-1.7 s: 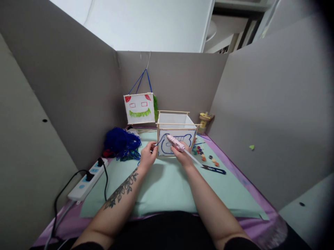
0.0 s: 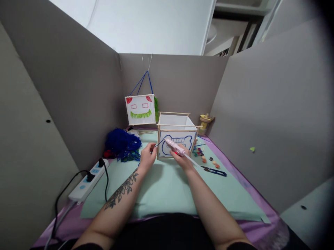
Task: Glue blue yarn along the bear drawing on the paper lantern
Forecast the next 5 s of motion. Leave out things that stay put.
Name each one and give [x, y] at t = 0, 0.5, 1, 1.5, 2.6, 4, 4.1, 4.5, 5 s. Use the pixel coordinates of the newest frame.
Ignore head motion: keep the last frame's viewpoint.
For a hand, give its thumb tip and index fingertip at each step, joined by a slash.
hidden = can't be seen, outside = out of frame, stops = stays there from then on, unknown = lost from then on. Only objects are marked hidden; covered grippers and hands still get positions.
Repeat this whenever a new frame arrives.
pink hot glue gun: [176, 147] [177, 145] [177, 145] [178, 145] [183, 145] [176, 147] stops
blue yarn strand: [156, 146] [156, 146] [156, 146] [156, 147] [157, 147] [161, 149] [161, 149] [162, 150] [164, 152]
left hand: [156, 148]/[156, 146] [156, 148]/[157, 146] [156, 148]/[157, 146] [156, 148]/[157, 146] [157, 148]/[157, 147] [162, 153]/[162, 150] [162, 153]/[162, 150] [163, 153]/[164, 151] [165, 155]/[165, 153]

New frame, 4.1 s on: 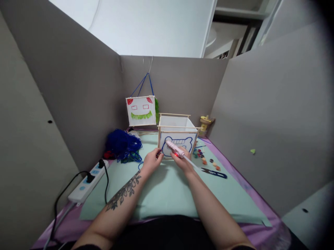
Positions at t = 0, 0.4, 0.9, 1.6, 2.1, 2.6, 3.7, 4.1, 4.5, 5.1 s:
pink hot glue gun: [176, 149] [176, 149] [175, 150] [176, 149] [177, 149] [189, 155] [182, 180] stops
black thread snips: [215, 173] [215, 173] [215, 173] [215, 173] [215, 173] [215, 173] [212, 165] [180, 148] [176, 150] [173, 148]
blue yarn strand: [162, 151] [162, 151] [164, 153] [163, 153] [161, 153] [161, 155] [161, 159] [162, 155] [161, 157] [161, 159]
left hand: [163, 154]/[163, 152] [164, 154]/[164, 152] [166, 156]/[166, 154] [164, 156]/[165, 153] [160, 153]/[160, 153] [158, 150]/[159, 154] [161, 162]/[158, 163] [161, 157]/[161, 160] [161, 158]/[161, 160] [161, 161]/[161, 165]
right hand: [172, 152]/[174, 154] [172, 153]/[173, 154] [172, 154]/[174, 155] [173, 153]/[174, 154] [173, 154]/[176, 154] [186, 164]/[185, 156] [211, 168]/[212, 169] [180, 149]/[178, 154] [173, 149]/[171, 153] [171, 145]/[169, 150]

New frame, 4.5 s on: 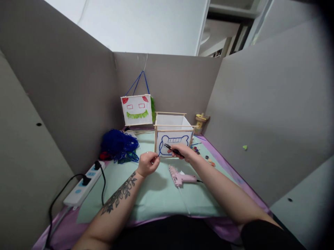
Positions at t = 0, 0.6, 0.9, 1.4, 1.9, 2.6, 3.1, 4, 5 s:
pink hot glue gun: [179, 178] [179, 178] [179, 178] [179, 178] [179, 178] [179, 178] [179, 175] [174, 156] [174, 149]
black thread snips: [173, 149] [170, 147] [170, 147] [171, 148] [171, 148] [178, 154] [205, 167] stops
blue yarn strand: [159, 156] [159, 158] [158, 158] [157, 158] [157, 159] [151, 152] [122, 145] [143, 149] [155, 155]
left hand: [158, 158]/[158, 159] [158, 161]/[158, 164] [157, 161]/[156, 165] [156, 161]/[156, 165] [156, 161]/[156, 165] [149, 154]/[150, 157] [123, 142]/[124, 143] [147, 152]/[147, 148] [155, 154]/[154, 154]
right hand: [170, 148]/[168, 152] [168, 144]/[166, 149] [168, 144]/[166, 149] [169, 145]/[166, 149] [168, 144]/[166, 149] [179, 154]/[178, 158] [188, 178]/[184, 171] [174, 161]/[172, 154] [168, 154]/[169, 148]

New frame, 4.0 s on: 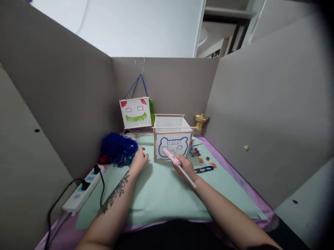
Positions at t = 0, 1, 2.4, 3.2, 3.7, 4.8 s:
pink hot glue gun: [173, 158] [173, 151] stops
blue yarn strand: [143, 151] [154, 157] [154, 160] stops
left hand: [147, 154]/[146, 150] [155, 156]/[154, 157] [155, 157]/[154, 159] stops
right hand: [174, 163]/[172, 156] [167, 156]/[168, 150] [171, 156]/[171, 152] [173, 158]/[172, 156] stops

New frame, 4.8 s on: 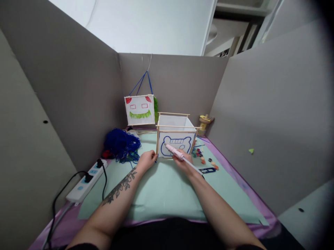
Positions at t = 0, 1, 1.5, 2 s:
right hand: [174, 156]/[174, 155] [175, 152]/[176, 148] stops

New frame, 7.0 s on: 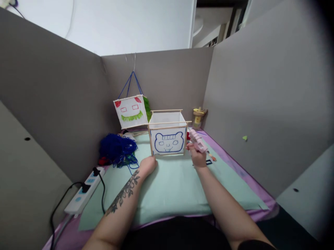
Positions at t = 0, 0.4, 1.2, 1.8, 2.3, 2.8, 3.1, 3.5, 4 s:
pink hot glue gun: [197, 142] [173, 148] stops
blue yarn strand: [155, 160] [156, 165] [162, 163] stops
left hand: [155, 161]/[154, 163] [156, 160]/[157, 160] [162, 169]/[159, 168] stops
right hand: [189, 144]/[188, 146] [171, 152]/[172, 148] [169, 149]/[170, 149] [169, 149]/[170, 149] [169, 149]/[170, 150] [169, 149]/[171, 151] stops

